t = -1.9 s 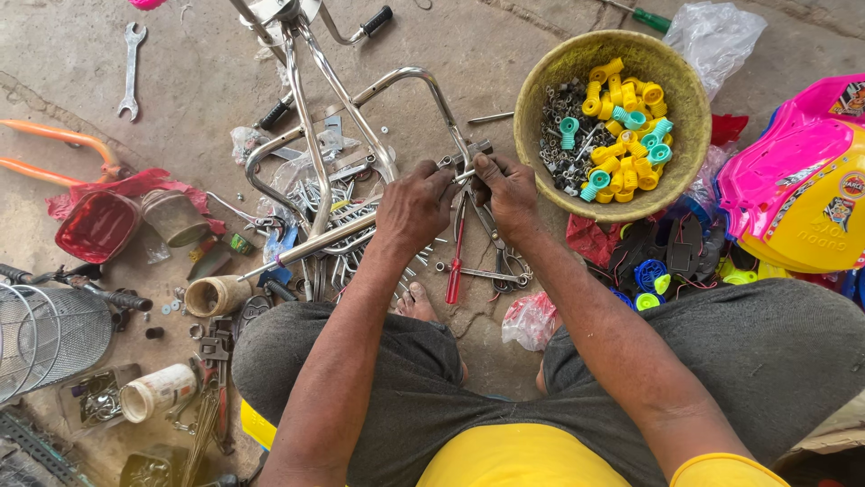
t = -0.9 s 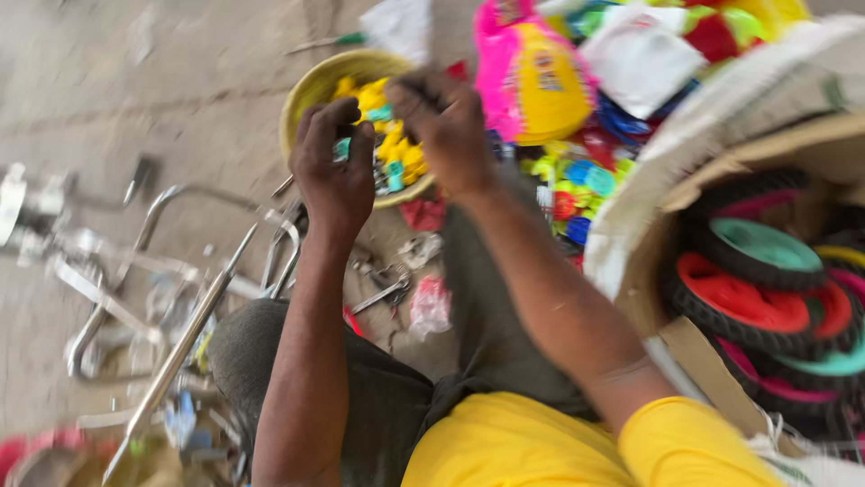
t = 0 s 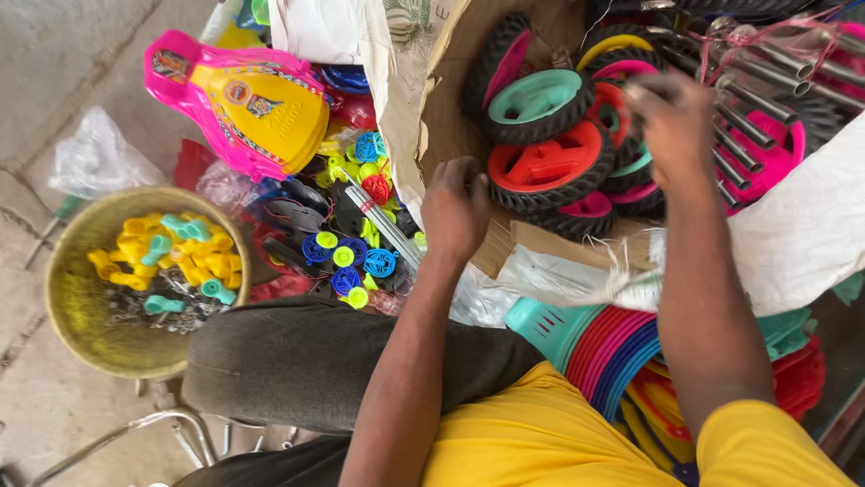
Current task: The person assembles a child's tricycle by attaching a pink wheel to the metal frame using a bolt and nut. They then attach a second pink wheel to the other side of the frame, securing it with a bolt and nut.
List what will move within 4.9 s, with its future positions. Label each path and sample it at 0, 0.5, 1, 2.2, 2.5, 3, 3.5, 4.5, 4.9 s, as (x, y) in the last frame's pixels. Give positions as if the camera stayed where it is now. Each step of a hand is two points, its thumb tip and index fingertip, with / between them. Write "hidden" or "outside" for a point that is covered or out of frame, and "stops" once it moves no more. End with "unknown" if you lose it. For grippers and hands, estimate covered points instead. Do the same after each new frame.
pink wheel with black tyre: (499, 65) (508, 29) (440, 9) outside outside outside outside outside outside
left hand: (477, 177)/(470, 166) (423, 158)/(413, 148) (307, 136)/(288, 127) (46, 447)/(21, 443) outside outside outside outside outside
right hand: (628, 90)/(626, 86) (484, 48)/(491, 28) (466, 23)/outside (34, 294)/outside outside (212, 274)/(201, 277) (176, 266)/(170, 260) outside outside

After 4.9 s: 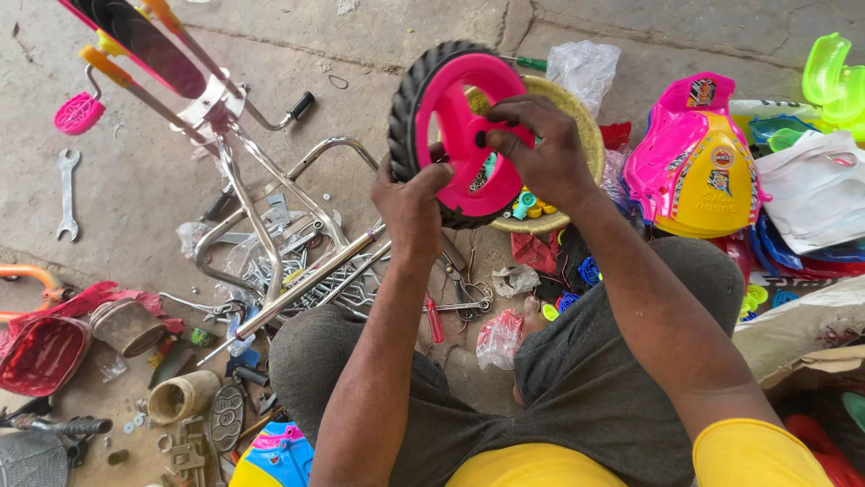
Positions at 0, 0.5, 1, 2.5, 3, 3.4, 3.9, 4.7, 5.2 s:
pink wheel with black tyre: (465, 134) (479, 135) (494, 151) (464, 276) stops
thin steel axle rod: (300, 288) (300, 288) (300, 288) (300, 288) (300, 288) (328, 254) (320, 259) (314, 260) (334, 242)
small black bushing: (481, 139) (483, 140) (478, 167) hidden hidden hidden hidden hidden hidden
left hand: (444, 164)/(431, 144) (434, 164)/(433, 147) (466, 168)/(463, 168) (415, 196)/(446, 203) (441, 202)/(453, 205) (384, 207)/(374, 194) (400, 206)/(396, 205) (397, 216)/(377, 212) (301, 259)/(261, 275)
right hand: (493, 136)/(497, 113) (524, 119)/(526, 80) (504, 163)/(537, 98) (477, 220)/(473, 206) (455, 228)/(447, 211) (446, 186)/(434, 171) (427, 198)/(413, 186) (410, 204)/(399, 188) (413, 205)/(402, 189)

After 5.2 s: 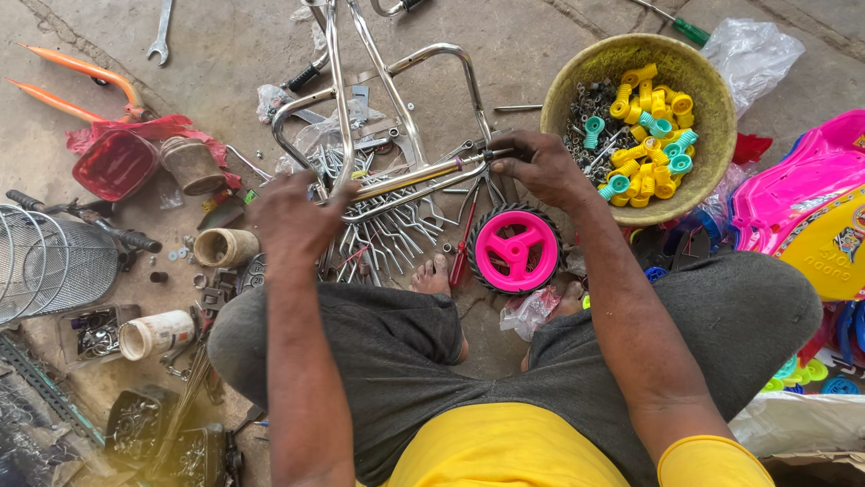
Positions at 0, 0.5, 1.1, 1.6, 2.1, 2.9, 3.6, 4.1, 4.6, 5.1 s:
pink wheel with black tyre: (515, 249) (515, 249) (515, 249) (514, 246) (540, 155) (503, 136) (500, 153) (492, 154) (497, 153) (512, 141)
chrome tricycle frame: (368, 92) (370, 104) (383, 102) (373, 88) (357, 93) (356, 93) (358, 104) stops
thin steel axle rod: (399, 181) (394, 192) (409, 179) (383, 174) (379, 188) (371, 188) (379, 193) (381, 194) (387, 190) (386, 190)
left hand: (359, 189)/(318, 188) (300, 189)/(300, 211) (306, 187)/(258, 182) (512, 149)/(507, 120) (493, 158)/(485, 153) (496, 153)/(481, 156) (303, 175)/(283, 182) (298, 200)/(296, 206) stops
right hand: (495, 170)/(490, 147) (491, 175)/(486, 155) (540, 154)/(544, 140) (529, 238)/(561, 213) (553, 177)/(571, 148) (511, 181)/(543, 144) (507, 190)/(538, 145) (505, 187)/(532, 147) (506, 185)/(531, 146) (557, 130)/(536, 129)

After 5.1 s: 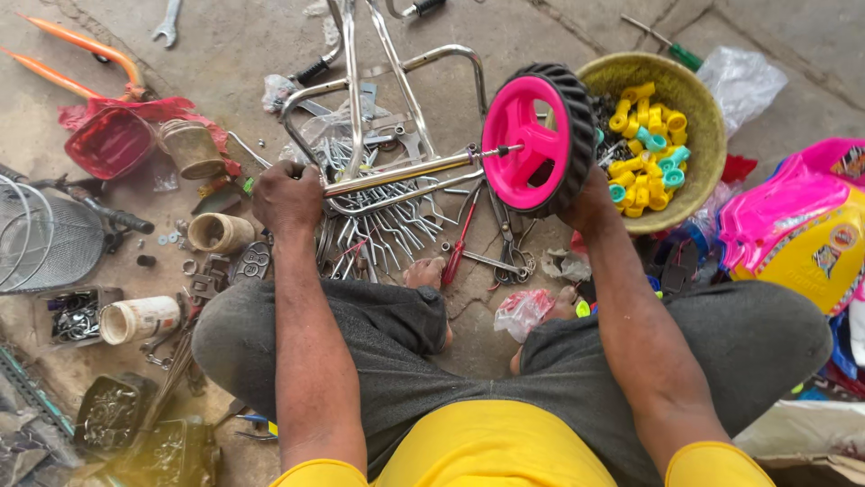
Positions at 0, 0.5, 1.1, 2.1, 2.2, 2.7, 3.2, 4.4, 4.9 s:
pink wheel with black tyre: (537, 141) (515, 150) (510, 148) (506, 155) (506, 154) (517, 165) (521, 152) stops
thin steel axle rod: (401, 173) (396, 177) (391, 177) (395, 180) (394, 179) (461, 176) (461, 176) (437, 159) (425, 157)
left hand: (305, 174)/(303, 172) (305, 165)/(301, 167) (302, 163)/(300, 168) (296, 162)/(293, 166) (293, 162)/(290, 165) (431, 162)/(418, 145) (487, 122)/(485, 104) (489, 162)/(483, 157) (466, 178)/(468, 170)
right hand: (572, 140)/(551, 137) (529, 146)/(514, 140) (526, 151)/(518, 137) (511, 163)/(514, 141) (507, 171)/(512, 139) (537, 179)/(530, 144) (615, 211)/(622, 206) (581, 163)/(578, 151) (546, 145)/(542, 128)

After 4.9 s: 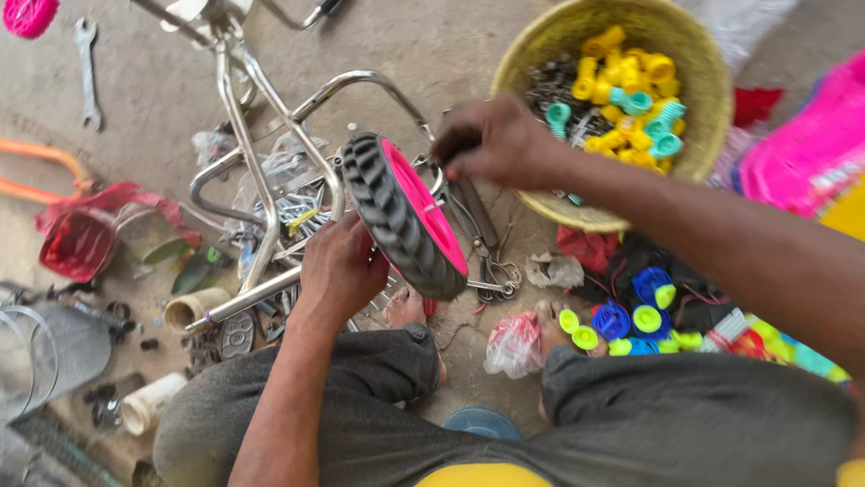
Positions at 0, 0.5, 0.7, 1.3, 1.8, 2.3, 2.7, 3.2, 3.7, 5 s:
left hand: (378, 243)/(376, 235) (378, 251)/(379, 235) (388, 261)/(381, 235) (380, 260)/(382, 240) (389, 260)/(379, 239) (397, 250)/(376, 241) (405, 250)/(393, 235) (396, 253)/(387, 224) (398, 252)/(390, 226) (399, 260)/(389, 229)
right hand: (453, 174)/(442, 154) (458, 214)/(450, 196) (451, 210)/(446, 197) (439, 229)/(433, 213) (437, 222)/(424, 204) (444, 221)/(430, 207) (462, 242)/(444, 218) (448, 225)/(438, 206) (588, 147)/(589, 140) (522, 168)/(526, 165)

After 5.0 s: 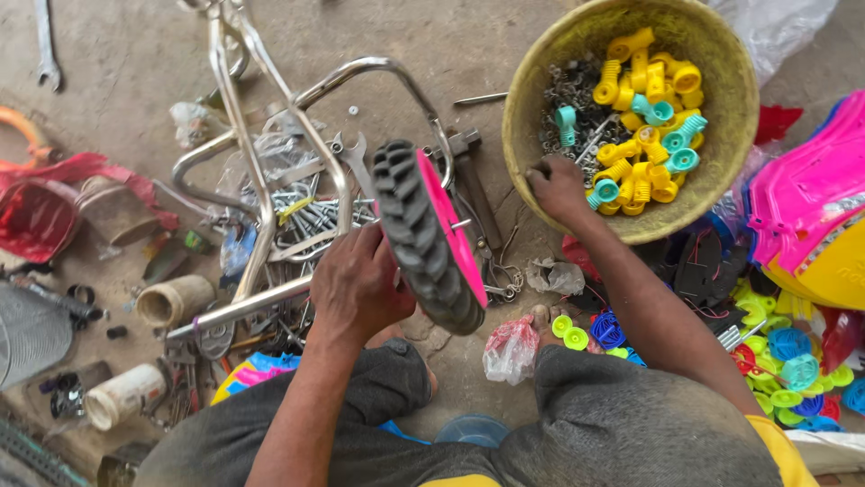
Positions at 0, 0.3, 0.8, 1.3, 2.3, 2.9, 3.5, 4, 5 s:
chrome tricycle frame: (274, 127) (276, 132) (283, 124) (274, 130) (277, 125) (274, 128) (272, 129) (297, 130) (297, 130)
thin steel axle rod: (304, 285) (305, 280) (307, 274) (304, 280) (306, 280) (304, 281) (305, 279) (323, 265) hidden
small metal nut: hidden hidden hidden (535, 199) (471, 194) (453, 214) (463, 215) (453, 213) hidden
left hand: (406, 269)/(398, 236) (405, 259)/(399, 230) (414, 261)/(399, 231) (415, 270)/(396, 239) (413, 267)/(403, 226) (408, 269)/(401, 228) (410, 262)/(398, 233) (343, 220)/(342, 187) (471, 184)/(460, 180)
right hand: (530, 169)/(533, 166) (530, 182)/(528, 177) (531, 207)/(531, 195) (540, 179)/(534, 174) (481, 197)/(466, 194) (454, 201)/(446, 190) (470, 222)/(452, 197) (463, 230)/(458, 227) (469, 231)/(473, 218)

